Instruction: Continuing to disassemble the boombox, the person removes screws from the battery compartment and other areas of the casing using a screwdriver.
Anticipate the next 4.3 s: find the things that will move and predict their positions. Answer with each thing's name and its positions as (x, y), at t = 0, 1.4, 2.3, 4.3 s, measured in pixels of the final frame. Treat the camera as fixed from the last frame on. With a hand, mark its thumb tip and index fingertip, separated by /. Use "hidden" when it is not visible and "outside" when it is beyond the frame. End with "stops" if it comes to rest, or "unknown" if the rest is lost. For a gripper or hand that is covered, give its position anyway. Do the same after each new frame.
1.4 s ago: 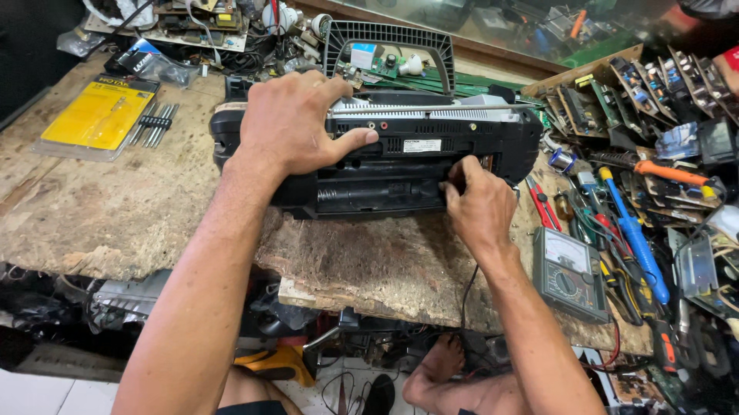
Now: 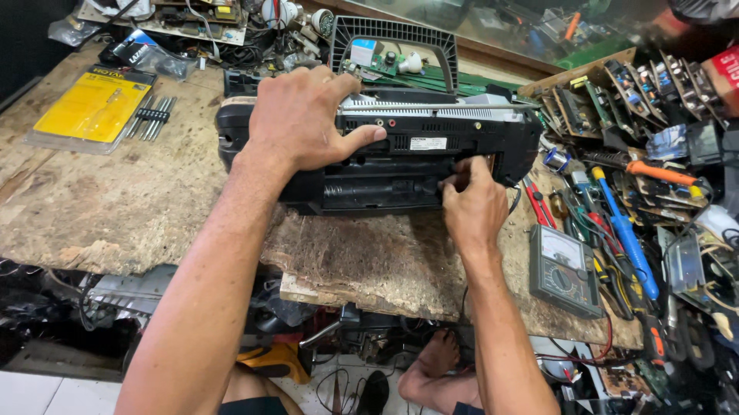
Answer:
black and silver boombox: (381, 150) (389, 152) (401, 143) (381, 137)
long red-handled screwdriver: hidden (561, 213) (677, 194) (504, 124)
left hand: (386, 133)/(354, 88) (374, 145)/(356, 100) (375, 128)/(373, 89) (440, 136)/(425, 97)
right hand: (449, 182)/(457, 170) (557, 251)/(552, 248) (560, 180)/(553, 178) (560, 107)/(559, 115)

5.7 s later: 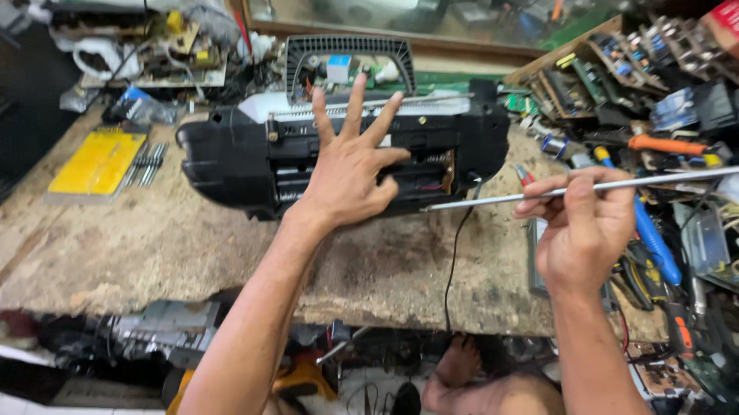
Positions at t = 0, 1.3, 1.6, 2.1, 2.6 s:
long red-handled screwdriver: (641, 181) (663, 153) (646, 195) (613, 211) (609, 215)
left hand: (388, 182)/(410, 160) (404, 173)/(412, 130) (389, 180)/(412, 107) stops
right hand: (579, 177)/(578, 180) (555, 151)/(553, 148) (513, 177)/(504, 177) (487, 189)/(482, 190) (463, 189)/(465, 190)

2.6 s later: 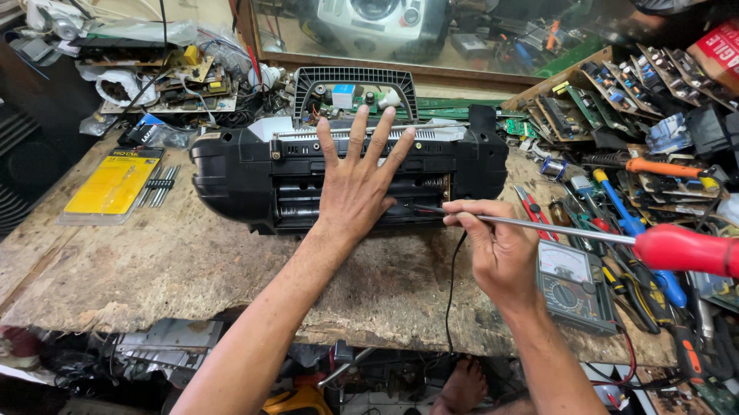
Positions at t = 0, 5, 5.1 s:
long red-handled screwdriver: (606, 237) (685, 262) (654, 270)
left hand: (388, 204)/(414, 130) (391, 177)/(404, 115) (391, 178)/(403, 115)
right hand: (464, 211)/(466, 212) outside outside

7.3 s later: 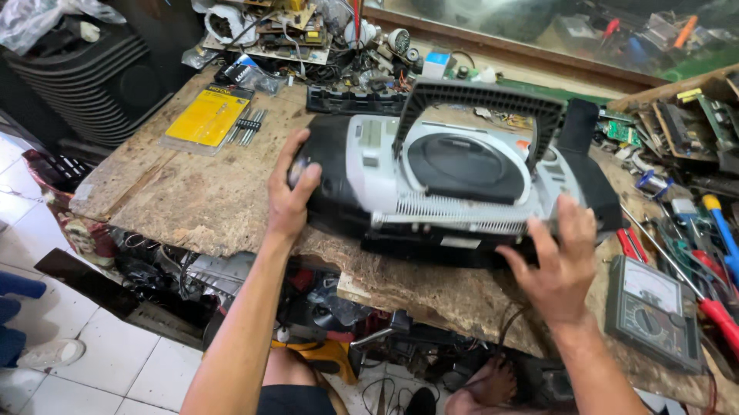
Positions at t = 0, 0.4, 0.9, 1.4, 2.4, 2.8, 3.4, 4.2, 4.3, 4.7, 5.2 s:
black and silver boombox: (450, 184) (451, 196) (462, 160) (485, 150) (463, 157) (464, 167) (458, 169) (476, 173) (470, 172) (460, 172) (463, 175)
left hand: (318, 165)/(307, 130) (306, 158)/(295, 143) (330, 111)/(331, 88) (344, 121)/(349, 91) (347, 106)/(340, 108) (345, 126)/(333, 105) (329, 142)/(317, 115) (439, 138)/(444, 123) (438, 132)/(434, 110) (447, 136)/(425, 130) (441, 175)/(460, 134)
right hand: (495, 244)/(531, 215) (631, 189)/(600, 187) (602, 164)/(611, 148) (642, 174)/(658, 137) (614, 173)/(605, 174) (620, 193)/(607, 195) (576, 229)/(609, 213) (521, 254)/(522, 239) (524, 252)/(526, 236) (654, 252)/(658, 240) (602, 203)/(621, 178)

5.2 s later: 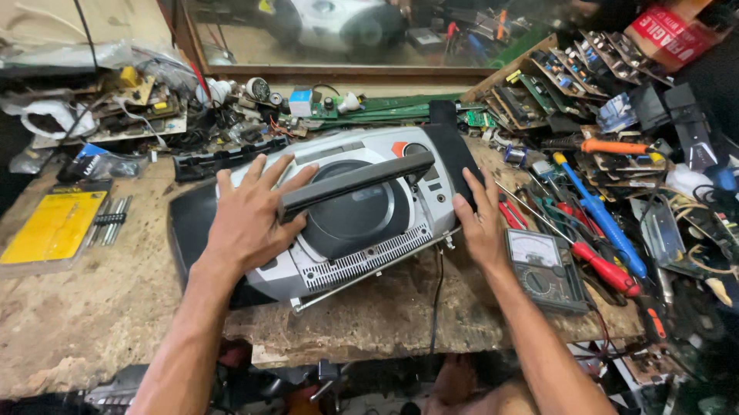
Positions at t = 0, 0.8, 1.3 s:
black and silver boombox: (329, 213) (349, 239) (353, 238)
left hand: (304, 222)/(309, 179) (319, 269)/(314, 209) (317, 276)/(314, 209)
right hand: (457, 200)/(466, 173) (500, 266)/(516, 233) (604, 285)/(608, 265)

